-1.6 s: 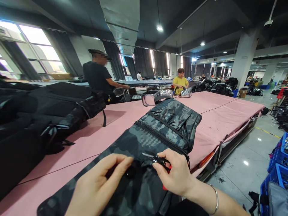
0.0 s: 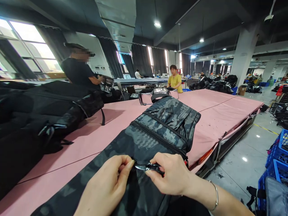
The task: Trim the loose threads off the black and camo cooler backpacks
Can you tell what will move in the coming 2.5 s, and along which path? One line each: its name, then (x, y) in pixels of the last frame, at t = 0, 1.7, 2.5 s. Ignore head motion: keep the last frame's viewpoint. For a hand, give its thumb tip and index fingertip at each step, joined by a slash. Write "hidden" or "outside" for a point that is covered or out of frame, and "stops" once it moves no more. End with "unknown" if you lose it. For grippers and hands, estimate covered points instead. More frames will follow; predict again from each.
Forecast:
thread snips with red cloth: (148, 167) (153, 163) (150, 166)
left hand: (132, 163)/(130, 167) (132, 168)/(136, 167) (133, 173)/(130, 176)

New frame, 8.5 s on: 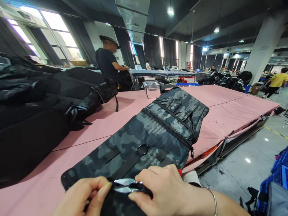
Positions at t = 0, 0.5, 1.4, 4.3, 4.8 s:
black and camo cooler backpack: hidden hidden (152, 132) (149, 162) (149, 163)
thread snips with red cloth: (133, 186) (143, 175) (175, 148) (127, 138) (128, 136)
right hand: (128, 202)/(139, 187) (142, 185)/(146, 178) (174, 153)/(175, 151) (128, 141)/(130, 140) (131, 140)/(131, 139)

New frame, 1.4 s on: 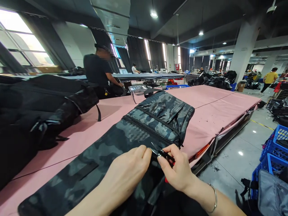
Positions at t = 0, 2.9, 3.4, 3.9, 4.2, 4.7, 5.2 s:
black and camo cooler backpack: (135, 141) (138, 173) (137, 174) (133, 176) (130, 178) (136, 171) (135, 170)
thread snips with red cloth: (161, 154) (110, 151) (111, 148) (113, 151) (101, 168) (95, 179) (94, 178)
right hand: (159, 160)/(162, 157) (111, 154)/(113, 152) (114, 152)/(114, 151) (115, 155)/(115, 154) (97, 175)/(99, 170) (88, 186)/(96, 178) (86, 185)/(97, 177)

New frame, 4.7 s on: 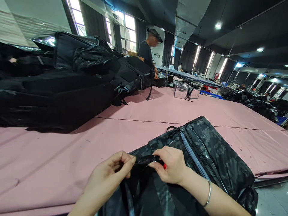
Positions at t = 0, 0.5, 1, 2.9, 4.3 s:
left hand: (137, 157)/(126, 170) (138, 158)/(126, 171) (139, 157)/(130, 171) (141, 158)/(134, 170) (152, 167)/(150, 168)
right hand: (150, 164)/(153, 157) (151, 163)/(154, 156) (150, 162)/(153, 157) (153, 160)/(155, 158) (144, 167)/(150, 165)

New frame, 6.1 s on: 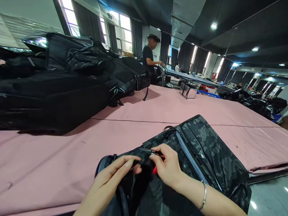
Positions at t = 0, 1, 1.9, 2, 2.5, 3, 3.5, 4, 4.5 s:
thread snips with red cloth: (152, 152) (156, 153) (155, 150) (157, 149) (156, 153) (158, 148) (159, 148) (159, 150) (156, 152)
right hand: (153, 154)/(151, 153) (157, 159)/(156, 153) (154, 156)/(155, 151) (155, 154)/(156, 151) (155, 159)/(155, 154) (155, 155)/(157, 153) (156, 154)/(157, 152) (158, 153)/(157, 151) (156, 157)/(155, 152)

